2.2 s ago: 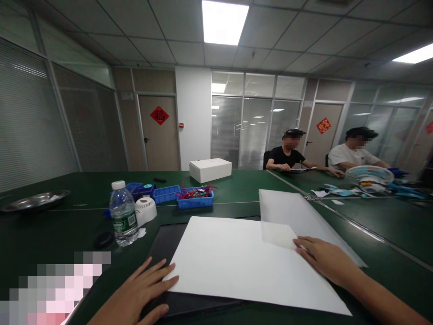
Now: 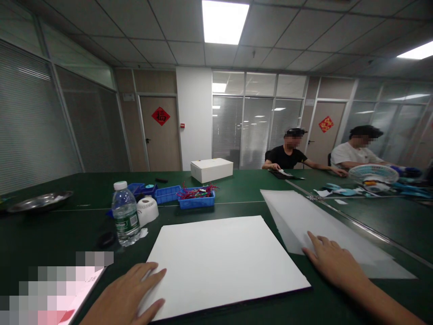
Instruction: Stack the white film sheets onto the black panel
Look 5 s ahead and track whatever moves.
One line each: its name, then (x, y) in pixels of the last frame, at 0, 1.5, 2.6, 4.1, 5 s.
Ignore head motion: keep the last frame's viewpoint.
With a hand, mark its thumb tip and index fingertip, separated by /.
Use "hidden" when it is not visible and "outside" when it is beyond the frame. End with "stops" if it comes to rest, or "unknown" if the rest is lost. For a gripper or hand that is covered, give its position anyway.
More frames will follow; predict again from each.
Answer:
translucent film sheet: (321, 233) (218, 260) stops
translucent film sheet: hidden (311, 226) (311, 226) (314, 230) (300, 226)
left hand: (158, 299)/(165, 271) (153, 288)/(161, 261) (157, 293)/(163, 271) (155, 288)/(161, 270) (153, 288)/(160, 270)
right hand: (307, 247)/(310, 235) (289, 286)/(270, 277) (286, 263)/(285, 264) (300, 246)/(303, 236) (310, 237)/(310, 237)

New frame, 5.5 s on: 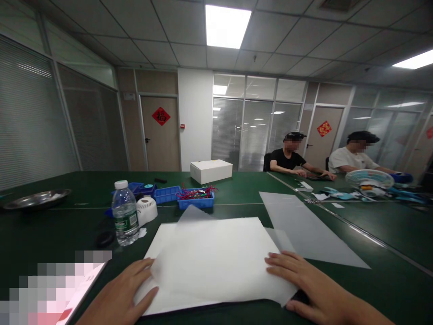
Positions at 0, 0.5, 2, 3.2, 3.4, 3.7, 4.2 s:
translucent film sheet: (304, 227) (304, 227) (304, 227) (307, 229) (308, 230) (311, 231) (253, 246)
left hand: (154, 287)/(158, 271) (149, 279)/(157, 265) (154, 282)/(152, 256) (153, 286)/(157, 260) stops
right hand: (293, 308)/(269, 270) (303, 305)/(272, 273) (283, 270)/(278, 243) (292, 253)/(296, 239) (290, 254)/(296, 241) (301, 247)/(299, 241) (295, 278)/(277, 266)

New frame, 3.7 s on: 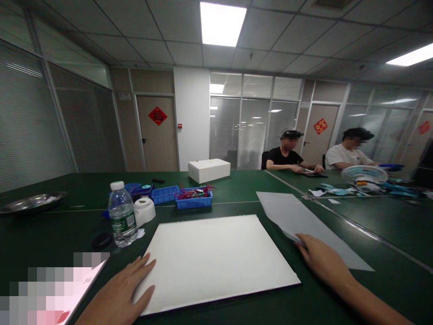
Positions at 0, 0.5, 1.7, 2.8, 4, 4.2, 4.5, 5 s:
black panel: hidden hidden hidden (230, 298) (230, 298) (230, 298) (231, 297) (235, 288)
translucent film sheet: (304, 227) (249, 243) (217, 257) (214, 257) (214, 258) (214, 258) (215, 257) (218, 252)
left hand: (150, 285)/(154, 261) (150, 286)/(154, 261) (148, 282)/(151, 258) (149, 281)/(152, 262) (149, 277)/(147, 257) (148, 276)/(145, 258) (148, 280)/(149, 260) (146, 280)/(147, 259)
right hand: (297, 243)/(295, 237) (291, 273)/(273, 262) (294, 259)/(277, 240) (286, 256)/(276, 240) (281, 262)/(275, 241) (281, 260)/(276, 242) (285, 253)/(275, 236) (287, 252)/(283, 221)

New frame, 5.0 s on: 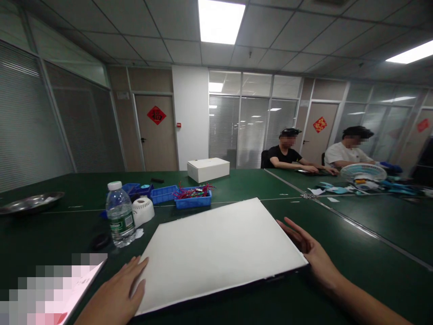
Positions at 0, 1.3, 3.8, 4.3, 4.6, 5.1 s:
black panel: (233, 288) (226, 279) hidden hidden hidden (218, 263)
opaque white sheet: (216, 253) (219, 248) hidden (315, 239) stops
translucent film sheet: (216, 253) (219, 248) hidden (322, 220) stops
left hand: (144, 281)/(145, 259) (124, 299)/(151, 256) (151, 278)/(157, 264) (150, 269)/(155, 261) (130, 253)/(145, 252) (158, 289)/(169, 267)
right hand: (286, 252)/(282, 221) (322, 224)/(312, 223) unknown

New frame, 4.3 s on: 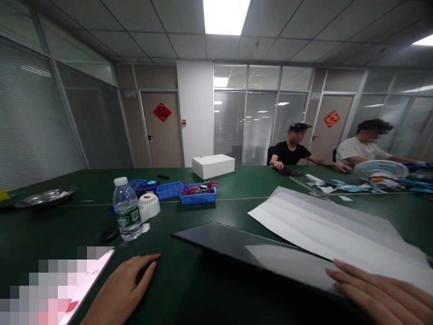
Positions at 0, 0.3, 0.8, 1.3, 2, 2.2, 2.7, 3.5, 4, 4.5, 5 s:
black panel: hidden hidden (221, 258) (215, 299) stops
opaque white sheet: (325, 240) (325, 240) (325, 240) (353, 243) (360, 252) (359, 246) (348, 250) (289, 240) (239, 261) (225, 260) (215, 256)
translucent film sheet: (335, 221) (335, 221) (335, 221) (338, 218) (305, 212) (303, 213) (327, 220) (347, 242) stops
left hand: (153, 264)/(159, 257) (133, 248)/(149, 248) (161, 285)/(172, 263) (155, 275)/(164, 257) (154, 275)/(165, 258) (155, 274)/(165, 258) (154, 276)/(164, 259) (154, 275)/(164, 259) (155, 274)/(163, 252) (158, 283)/(165, 256) (150, 272)/(161, 254)

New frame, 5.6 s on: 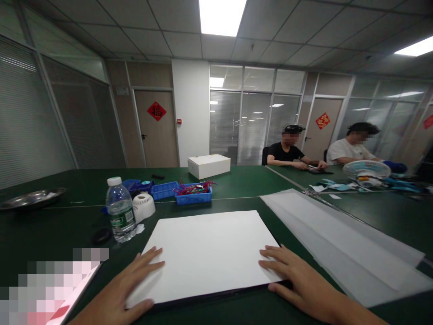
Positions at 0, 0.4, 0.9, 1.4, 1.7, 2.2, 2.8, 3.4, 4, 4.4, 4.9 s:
translucent film sheet: (335, 237) (335, 237) (335, 237) (335, 235) (321, 228) (238, 248) (235, 249) (226, 248) (216, 249) stops
left hand: (147, 300)/(160, 263) (153, 306)/(165, 266) (153, 306)/(163, 268) (152, 309)/(163, 270) (153, 305)/(165, 269) (153, 302)/(162, 261) (154, 304)/(166, 265) (154, 305)/(164, 272) (155, 304)/(164, 265) (155, 302)/(163, 265) (156, 299)/(163, 265)
right hand: (274, 290)/(260, 263) (274, 284)/(261, 256) (306, 237)/(318, 225) (310, 239)/(307, 237) (307, 236)/(300, 226) (279, 280)/(263, 273) (277, 283)/(258, 275) (282, 251)/(279, 236) (279, 256)/(276, 234) (279, 258)/(275, 236) (280, 264)/(272, 239)

